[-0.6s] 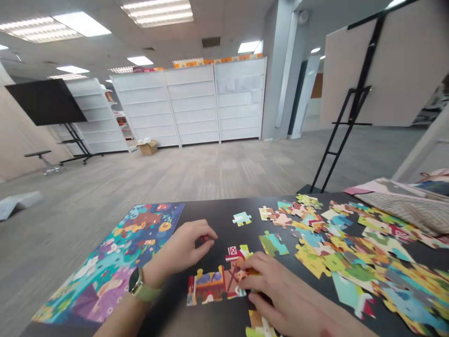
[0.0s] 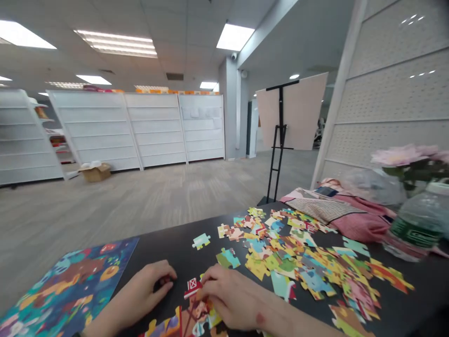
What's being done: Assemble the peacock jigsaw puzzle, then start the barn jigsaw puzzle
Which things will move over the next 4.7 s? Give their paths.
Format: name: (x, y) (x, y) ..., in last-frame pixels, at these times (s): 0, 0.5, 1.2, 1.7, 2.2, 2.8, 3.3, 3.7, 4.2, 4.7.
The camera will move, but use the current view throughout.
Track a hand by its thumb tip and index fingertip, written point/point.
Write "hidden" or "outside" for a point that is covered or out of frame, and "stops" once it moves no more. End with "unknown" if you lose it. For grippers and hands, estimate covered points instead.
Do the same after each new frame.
red roof peak puzzle piece: hidden hidden (180, 281) (181, 285) (172, 273) stops
pink and brown puzzle piece: hidden hidden hidden hidden hidden hidden hidden hidden (247, 223) (232, 222)
left hand: (171, 280)/(175, 285) (175, 282)/(178, 286) (179, 282)/(185, 271) (180, 281)/(180, 279) (171, 266)/(172, 268) (173, 282)/(174, 266) stops
right hand: (213, 298)/(199, 301) (262, 232)/(260, 225) (184, 273)/(190, 272) (190, 269)/(190, 270) (195, 268)/(191, 270) (196, 268)/(192, 269) (227, 232)/(219, 233) (259, 225)/(261, 220) (245, 223)/(246, 216) (234, 228)/(231, 210)

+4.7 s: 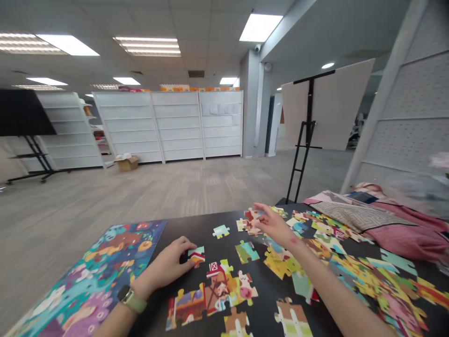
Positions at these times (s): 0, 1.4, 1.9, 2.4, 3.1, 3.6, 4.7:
pink and brown puzzle piece: (253, 218) (180, 233) (177, 235) stops
mint sky and roof edge puzzle piece: hidden hidden (281, 230) (207, 248) (187, 248) (177, 257) (186, 259)
left hand: (196, 260)/(200, 251) (180, 233)/(177, 235) (189, 253)/(190, 243) (193, 264)/(197, 252) (187, 250)/(192, 243) (172, 258)/(177, 254) (195, 261)/(188, 262)
right hand: (255, 223)/(252, 206) (320, 251)/(311, 245) (287, 238)/(288, 233) (213, 250)/(207, 240) (214, 237)/(210, 234) (214, 245)/(209, 244) (218, 252)/(208, 255)

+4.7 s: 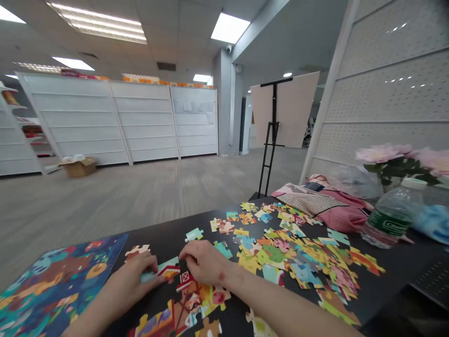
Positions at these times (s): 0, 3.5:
left hand: (162, 275)/(153, 277) outside
right hand: (188, 260)/(178, 265) outside

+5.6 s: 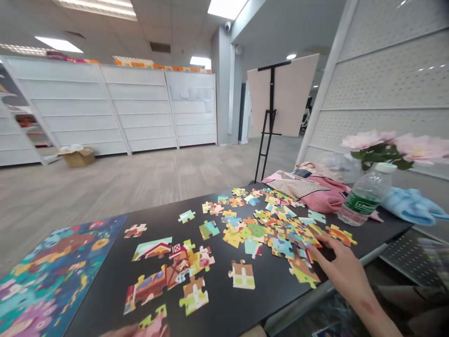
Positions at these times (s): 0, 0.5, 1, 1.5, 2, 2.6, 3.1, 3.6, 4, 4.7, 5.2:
barn window puzzle section: (146, 288) (146, 288) (146, 288) (146, 288) (146, 288) (146, 288) (146, 288) (155, 272) (149, 268) stops
barn door and farmer puzzle section: (185, 263) (185, 263) (185, 263) (185, 263) (185, 263) (185, 263) (185, 263) (183, 255) (179, 251) (183, 249) (183, 249)
pink pig and grass puzzle piece: hidden hidden (152, 336) outside outside outside outside outside outside outside outside
green and brown puzzle piece: (304, 271) (299, 280) (201, 321) (168, 325) (168, 329) (156, 309) (149, 316) (155, 317) (157, 320) (167, 314) (169, 311)
right hand: (310, 243)/(313, 237) (307, 304)/(299, 286) outside (183, 334)/(166, 309) (178, 332)/(166, 329) (166, 310)/(158, 323) (167, 322)/(145, 328) (192, 283)/(188, 266) (191, 274)/(183, 262) (200, 292)/(189, 283) (198, 300)/(185, 293)

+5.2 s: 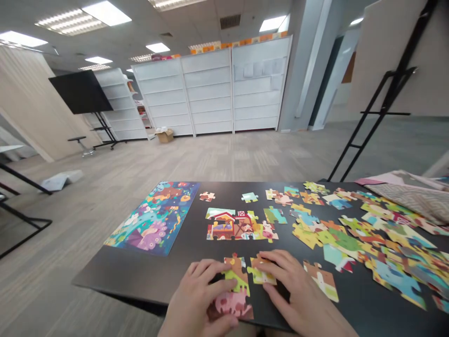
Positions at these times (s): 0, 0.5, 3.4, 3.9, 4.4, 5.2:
pink pig and grass puzzle piece: (237, 304) (234, 297) hidden hidden (229, 293) (229, 293)
green and brown puzzle piece: (237, 273) (233, 269) (226, 262) stops
white fence post puzzle piece: (261, 271) (258, 291) (269, 286) (269, 286) (269, 286) (277, 290)
brown puzzle piece with green stripe: hidden hidden hidden outside outside (249, 290)
left hand: (239, 322)/(238, 288) (236, 309)/(239, 284) unknown
right hand: (268, 281)/(254, 267) (268, 302)/(255, 309) outside/(425, 284) outside outside/(443, 273) (278, 302)/(263, 274)

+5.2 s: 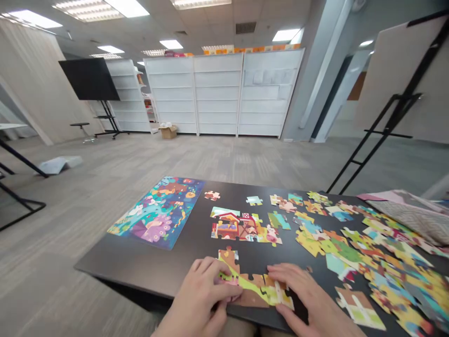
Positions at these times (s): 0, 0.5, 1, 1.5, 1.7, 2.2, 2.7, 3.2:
brown puzzle piece with green stripe: (251, 290) (250, 289) (250, 292) hidden hidden hidden (260, 298) (260, 298)
white fence cross puzzle piece: (358, 307) (358, 307) (358, 307) (356, 308) (349, 329) (312, 307) (307, 305) (301, 302)
right hand: (281, 304)/(267, 276) (281, 301)/(267, 297) (290, 308)/(270, 302) (368, 332)/(346, 297) outside/(336, 312) (323, 333)/(304, 302) unknown

